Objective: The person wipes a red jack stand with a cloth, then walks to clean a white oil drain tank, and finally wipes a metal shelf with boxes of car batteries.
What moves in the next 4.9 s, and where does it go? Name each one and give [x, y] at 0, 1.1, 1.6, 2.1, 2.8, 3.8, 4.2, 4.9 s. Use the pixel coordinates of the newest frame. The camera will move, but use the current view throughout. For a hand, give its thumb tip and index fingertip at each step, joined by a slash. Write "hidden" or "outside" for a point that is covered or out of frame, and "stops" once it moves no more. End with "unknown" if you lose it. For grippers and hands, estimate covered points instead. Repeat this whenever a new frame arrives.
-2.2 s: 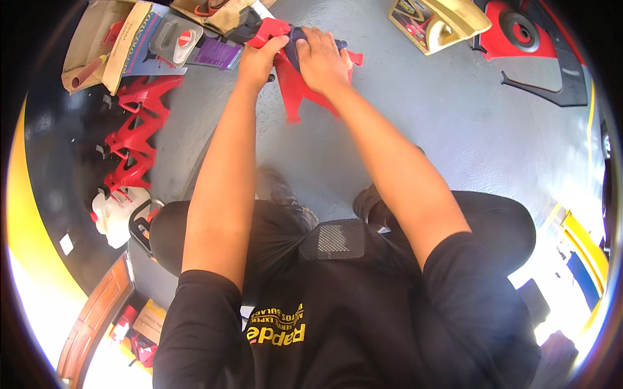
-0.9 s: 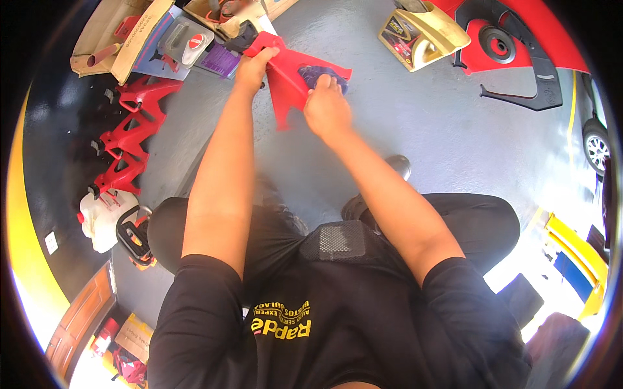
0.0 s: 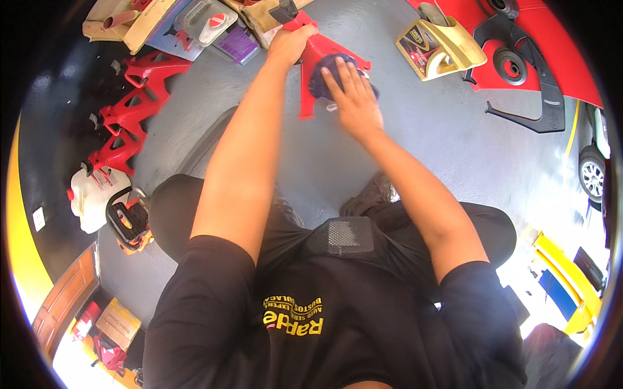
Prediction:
red jack stand: [319, 54] [315, 58] [323, 48] [323, 43] [327, 54] [315, 70] [309, 82] [319, 81]
blue and tan cloth: [336, 78] [328, 62] [350, 100] [337, 62] [386, 66] [382, 92] [322, 60] [347, 121]
left hand: [314, 29]/[310, 31] [295, 30]/[293, 36] [293, 27]/[275, 39] [307, 27]/[288, 33] [304, 29]/[293, 33] [293, 46]/[290, 49] [302, 51]/[293, 46] [332, 51]/[320, 42]
right hand: [340, 95]/[324, 66] [315, 93]/[298, 70] [344, 129]/[345, 119] [320, 89]/[319, 55] [381, 69]/[377, 50] [373, 86]/[376, 77] [312, 64]/[326, 47] [344, 80]/[339, 93]

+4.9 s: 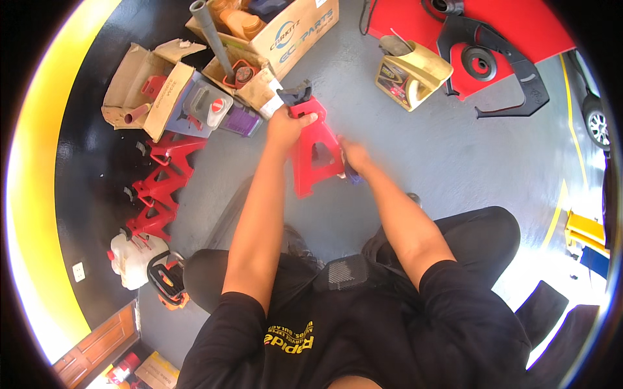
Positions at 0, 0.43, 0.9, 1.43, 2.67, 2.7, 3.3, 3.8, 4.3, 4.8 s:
red jack stand: [313, 142] [301, 81] [225, 118] [198, 167] [179, 198] [179, 200] [194, 207] [200, 190] [194, 182] [194, 177]
blue and tan cloth: [351, 170] [348, 116] [315, 147] [219, 153] [236, 198] [236, 197] [298, 132] [327, 141] [295, 177] [316, 152]
left hand: [316, 113]/[306, 107] [292, 76]/[254, 60] [146, 129]/[130, 108] [162, 130]/[161, 119] [117, 199]/[147, 142] [119, 203]/[149, 142] [130, 207]/[154, 143] [124, 189]/[151, 129] [114, 174]/[136, 130] [119, 169]/[140, 125]
right hand: [339, 134]/[339, 146] [345, 79]/[345, 99] [283, 141]/[308, 139] [210, 176]/[201, 112] [212, 229]/[204, 153] [204, 239]/[191, 165] [283, 118]/[289, 121] [324, 92]/[300, 116] [283, 169]/[279, 176] [319, 138]/[308, 150]

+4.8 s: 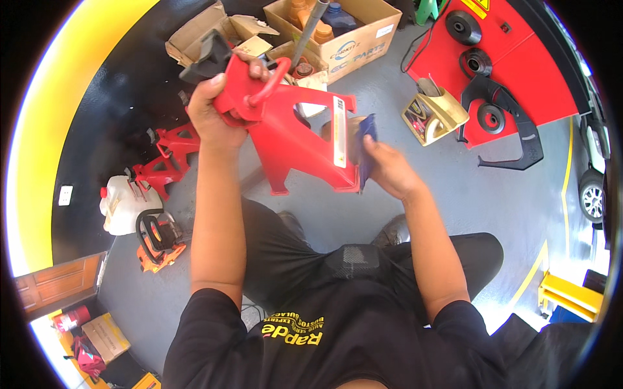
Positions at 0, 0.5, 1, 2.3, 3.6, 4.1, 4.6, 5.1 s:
red jack stand: [273, 119] [278, 117] [278, 122] [306, 110] [308, 126] [302, 127] [307, 132] [308, 134]
blue and tan cloth: [356, 146] [362, 163] [389, 133] [384, 146] [319, 111] [378, 89] [354, 96] [351, 97]
left hand: [211, 79]/[243, 57] [221, 74]/[246, 53] [242, 81]/[263, 59] [267, 55]/[274, 59] [301, 73]/[286, 89] [313, 75]/[294, 79] [320, 80]/[305, 78] [306, 70]/[304, 72]
right hand: [365, 134]/[348, 143] [371, 143]/[356, 152] [393, 117]/[388, 115] [382, 124]/[364, 128] [306, 148]/[313, 104] [388, 117]/[380, 91] [356, 105]/[356, 96] [348, 100]/[351, 96]

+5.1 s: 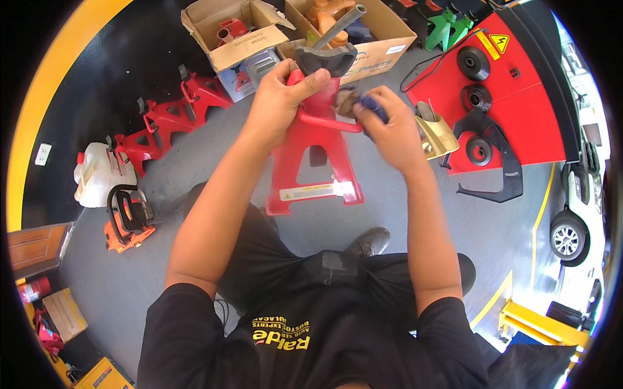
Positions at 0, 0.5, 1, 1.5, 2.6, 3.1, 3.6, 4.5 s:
red jack stand: [313, 134] [304, 125] [293, 123] [264, 83] [269, 72] [297, 81] [298, 92] [281, 80]
blue and tan cloth: [360, 107] [362, 141] [385, 132] [401, 91] [352, 110] [297, 120] [301, 124] [330, 156]
left hand: [329, 71]/[322, 72] [270, 50]/[283, 51] [255, 51]/[273, 56] [212, 43]/[239, 36] [195, 56]/[216, 38] [206, 55]/[228, 32] [213, 48]/[235, 34] [195, 53]/[217, 30]
right hand: [358, 109]/[360, 106] [367, 129]/[351, 136] [392, 117]/[379, 124] [421, 88]/[407, 83] [359, 124]/[363, 101] [295, 137]/[292, 119] [315, 157]/[306, 147] [334, 144]/[318, 128]

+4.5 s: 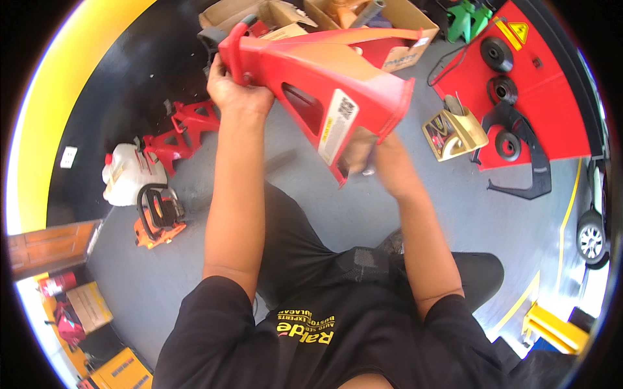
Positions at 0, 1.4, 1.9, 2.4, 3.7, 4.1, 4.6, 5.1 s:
red jack stand: [307, 78] [287, 71] [256, 98] [273, 74] [320, 101] [330, 110] [320, 106] [317, 104]
blue and tan cloth: [360, 152] [340, 162] [396, 136] [371, 138] [397, 139] [384, 151] [375, 139] [371, 142]
left hand: [218, 55]/[238, 31] [209, 53]/[226, 37] [189, 50]/[202, 35] [206, 47]/[221, 36] [223, 40]/[253, 26] [233, 41]/[264, 29] [237, 35]/[270, 29] [240, 39]/[256, 29]
right hand: [363, 140]/[347, 124] [332, 184]/[341, 155] [404, 120]/[384, 120] [379, 150]/[368, 126] [420, 122]/[396, 108] [379, 135]/[363, 108] [395, 134]/[375, 105] [379, 142]/[369, 124]

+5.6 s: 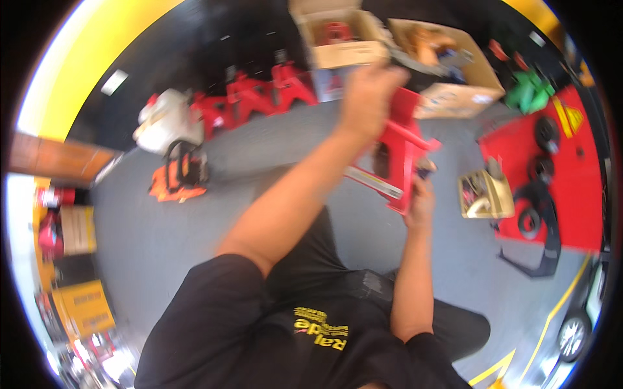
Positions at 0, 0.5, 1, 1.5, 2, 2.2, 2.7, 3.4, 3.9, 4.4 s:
red jack stand: [397, 141] [388, 133] [298, 109] [310, 112] [319, 110] [321, 114] [319, 116] [324, 114] [360, 118] [360, 118]
blue and tan cloth: [423, 170] [411, 189] [397, 199] [395, 222] [383, 228] [383, 225] [382, 225] [382, 225] [429, 198] [430, 172]
left hand: [395, 87]/[398, 74] [412, 76]/[411, 80] [276, 52]/[282, 58] [300, 89]/[301, 90] [313, 89]/[310, 88] [315, 96]/[311, 95] [318, 110]/[314, 97] [319, 105]/[313, 95] [319, 102]/[318, 99] [377, 149]/[377, 144]
right hand: [414, 173]/[412, 158] [424, 181]/[419, 172] [409, 190]/[404, 183] [403, 214]/[399, 210] [390, 220]/[387, 218] [388, 216]/[385, 214] [388, 218]/[384, 216] [388, 217]/[384, 215] [449, 197]/[443, 186] [475, 186]/[445, 161]

